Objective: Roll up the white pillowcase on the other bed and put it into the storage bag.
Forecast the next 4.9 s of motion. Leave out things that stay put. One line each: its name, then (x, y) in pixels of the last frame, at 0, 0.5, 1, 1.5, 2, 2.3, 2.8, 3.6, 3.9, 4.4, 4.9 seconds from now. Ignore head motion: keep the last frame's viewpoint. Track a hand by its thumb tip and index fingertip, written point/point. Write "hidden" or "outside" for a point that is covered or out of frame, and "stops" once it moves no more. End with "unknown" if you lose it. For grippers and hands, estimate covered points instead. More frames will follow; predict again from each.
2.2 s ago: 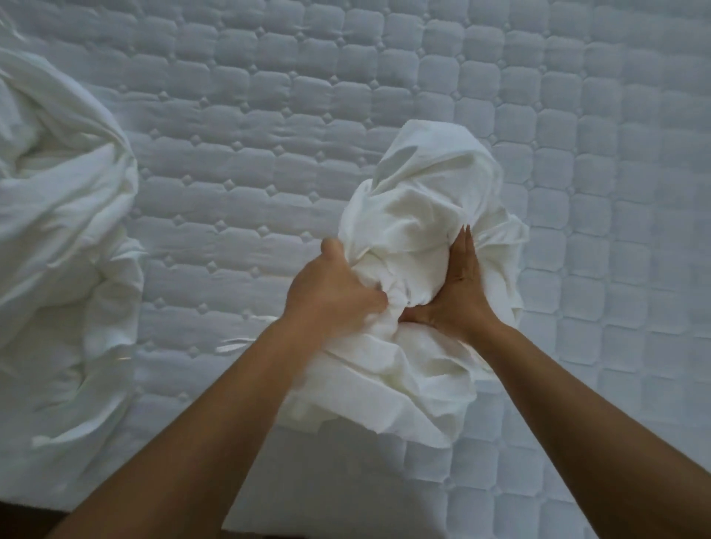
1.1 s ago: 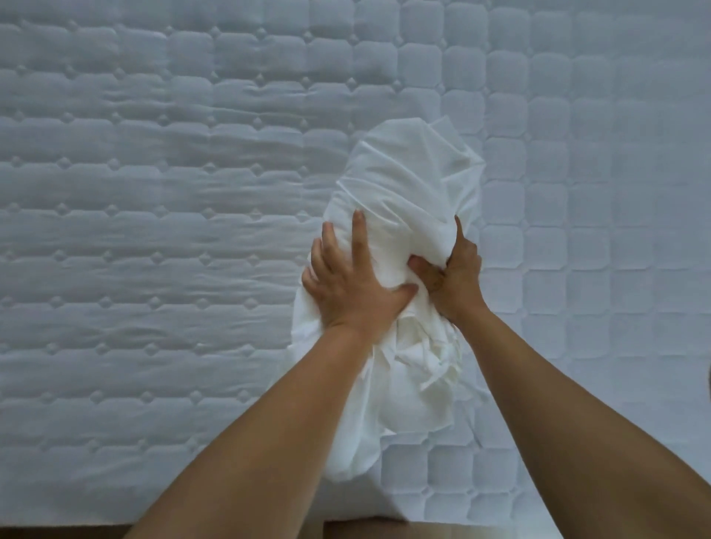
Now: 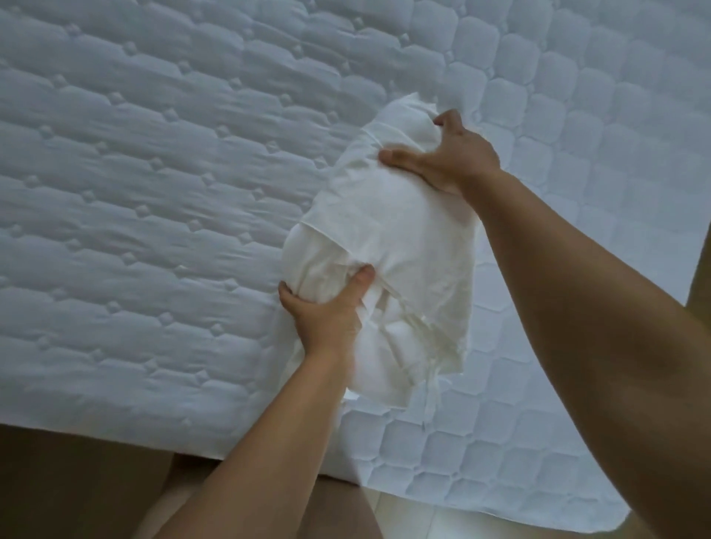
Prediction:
white pillowcase with ties: (387, 250) (350, 290) (353, 274) (351, 284) (413, 449) outside outside outside outside outside outside
left hand: (372, 270)/(289, 275) (317, 256)/(263, 190) (324, 242)/(230, 190) (311, 262)/(313, 246) (348, 393)/(348, 346) outside outside outside outside outside outside
right hand: (380, 150)/(435, 123) (408, 304)/(454, 318) (404, 283)/(476, 287) (416, 278)/(458, 275) (556, 493)/(570, 451) outside outside outside outside outside outside

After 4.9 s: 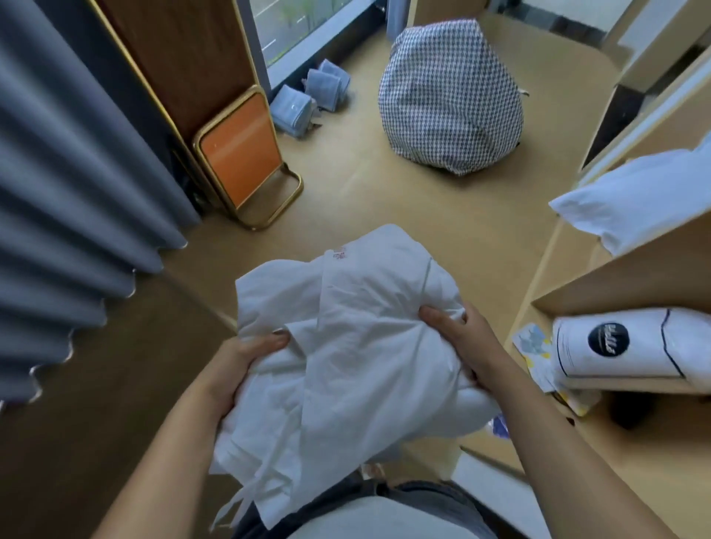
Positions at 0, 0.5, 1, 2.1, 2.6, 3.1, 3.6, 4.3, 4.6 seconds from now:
white pillowcase with ties: (350, 361) (398, 112) (467, 12) outside (425, 24) (445, 26) (504, 51) (480, 52) (480, 52)
houndstooth storage bag: (450, 98) (450, 98) (450, 98) (450, 98) (461, 111) (459, 97) (454, 79) (456, 85) (462, 77)
left hand: (289, 341)/(297, 332) (366, 81)/(368, 101) outside/(436, 13) outside (427, 27)/(418, 24) (452, 37)/(445, 33) (506, 64)/(509, 59) (460, 79)/(461, 83) (448, 64)/(446, 70)
right hand: (419, 311)/(425, 299) (453, 93)/(458, 121) (505, 1)/(510, 24) (451, 21)/(445, 38) (442, 90)/(466, 88) (494, 47)/(491, 45) (529, 47)/(527, 53) (487, 77)/(501, 73) (462, 63)/(464, 68)

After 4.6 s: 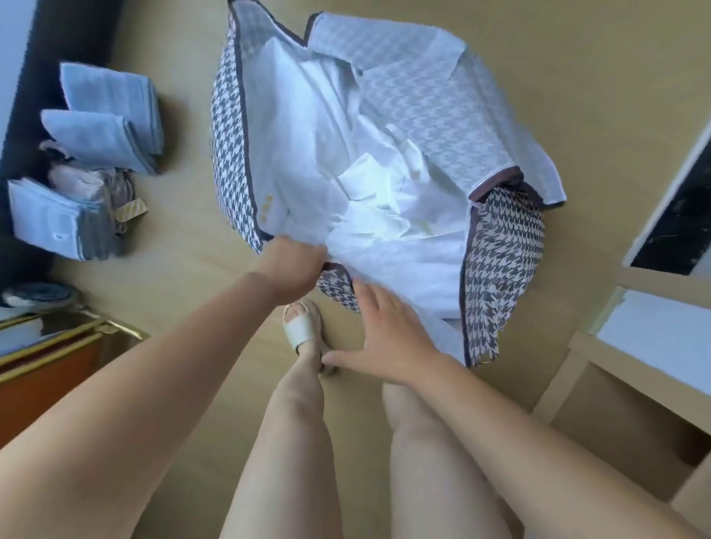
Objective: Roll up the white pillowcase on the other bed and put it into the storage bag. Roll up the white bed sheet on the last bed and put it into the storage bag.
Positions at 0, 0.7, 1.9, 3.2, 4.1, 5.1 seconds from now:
houndstooth storage bag: (378, 183) (338, 234) hidden hidden hidden hidden
left hand: (312, 257)/(314, 259) (285, 344)/(274, 335) outside outside outside outside
right hand: (330, 346)/(356, 278) (374, 408)/(366, 403) outside outside outside outside

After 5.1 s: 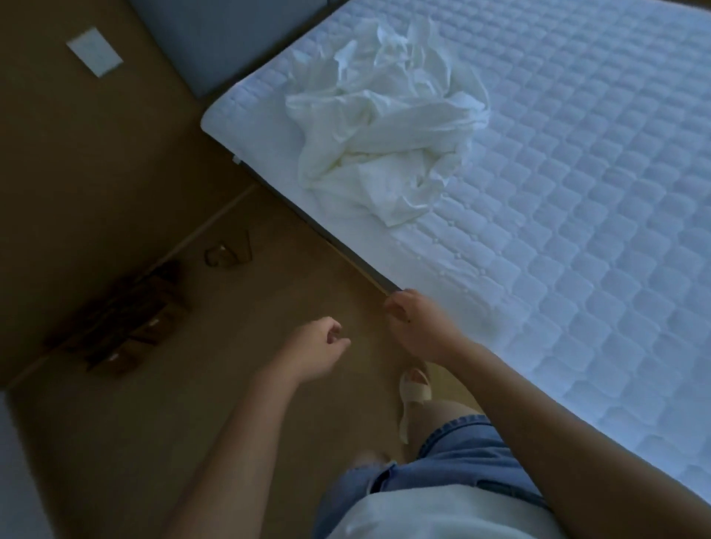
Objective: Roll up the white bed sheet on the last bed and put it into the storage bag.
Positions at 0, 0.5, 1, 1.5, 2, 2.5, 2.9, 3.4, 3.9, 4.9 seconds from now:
white bed sheet: (387, 120) (387, 120) (384, 121) (383, 128) (391, 117) (396, 113) (399, 110) (390, 127) (393, 128) (402, 114)
left hand: (349, 336)/(344, 324) (321, 172)/(314, 139) (353, 185)/(364, 131) (373, 151)/(368, 125) (383, 112)/(381, 114) (364, 139)/(376, 94) (376, 103)/(376, 99) (354, 135)/(354, 140) (366, 143)/(386, 105) (393, 75)/(399, 56)
right hand: (389, 311)/(382, 308) (334, 161)/(343, 149) (359, 194)/(368, 141) (373, 138)/(372, 139) (355, 146)/(371, 103) (381, 120)/(389, 81) (393, 133)/(399, 99) (382, 151)/(378, 149) (377, 128)/(386, 104) (386, 85)/(409, 60)

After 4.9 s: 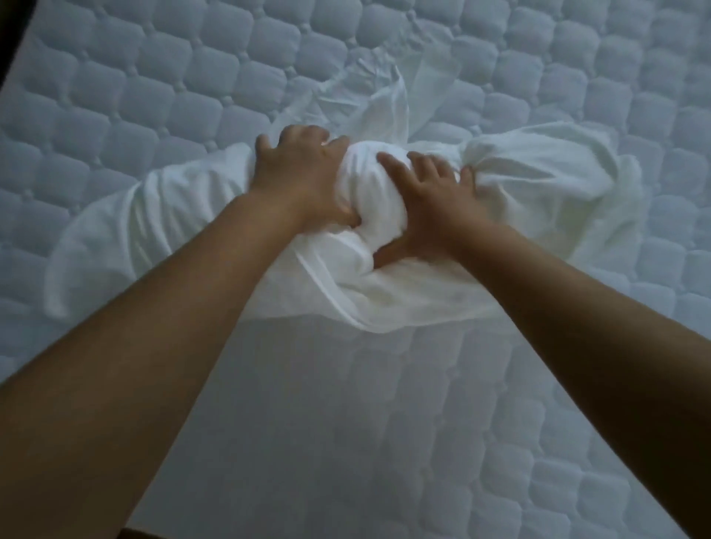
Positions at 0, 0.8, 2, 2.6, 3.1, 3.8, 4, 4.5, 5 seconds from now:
white bed sheet: (367, 217) (349, 172) (381, 331) (375, 289) (471, 317) outside outside (686, 438) (621, 401)
left hand: (359, 210)/(346, 136) (340, 173)/(338, 111) (334, 292)/(331, 255) (304, 263)/(190, 224) (414, 293)/(418, 264) outside outside outside/(601, 320) (623, 386)/(536, 275)
right hand: (365, 262)/(382, 149) (347, 214)/(332, 178) (362, 414)/(356, 287) (354, 366)/(350, 244) (422, 399)/(471, 268) outside outside (706, 442)/outside outside

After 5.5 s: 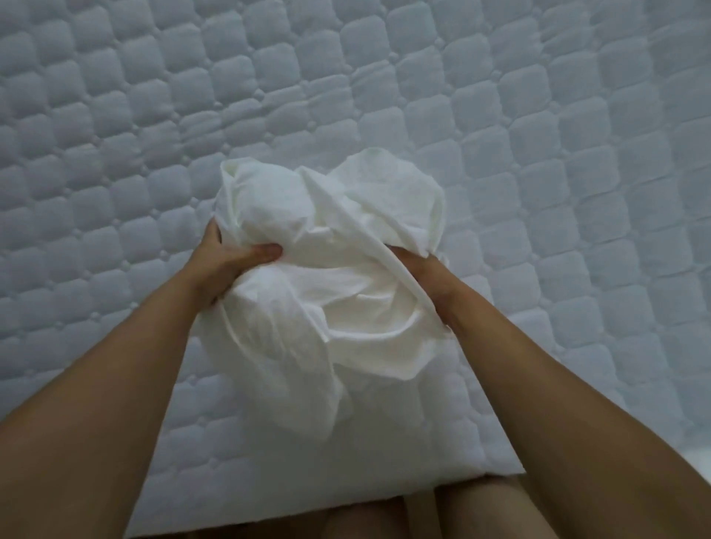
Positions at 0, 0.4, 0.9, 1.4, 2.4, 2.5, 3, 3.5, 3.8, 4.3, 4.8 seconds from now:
white bed sheet: (328, 278) (326, 271) (319, 254) (314, 253) (319, 302) (322, 300) (349, 387) outside outside hidden hidden
left hand: (289, 247)/(241, 212) (291, 236)/(244, 208) (328, 285)/(244, 329) (297, 280)/(279, 290) (285, 307)/(262, 293) (287, 303)/(258, 295) (313, 394)/(307, 343) outside unknown
right hand: (372, 245)/(375, 246) (359, 246)/(420, 194) (320, 271)/(394, 191) (325, 258)/(356, 163) (304, 288)/(359, 210) (306, 285)/(351, 223) (356, 360)/(380, 313) outside unknown

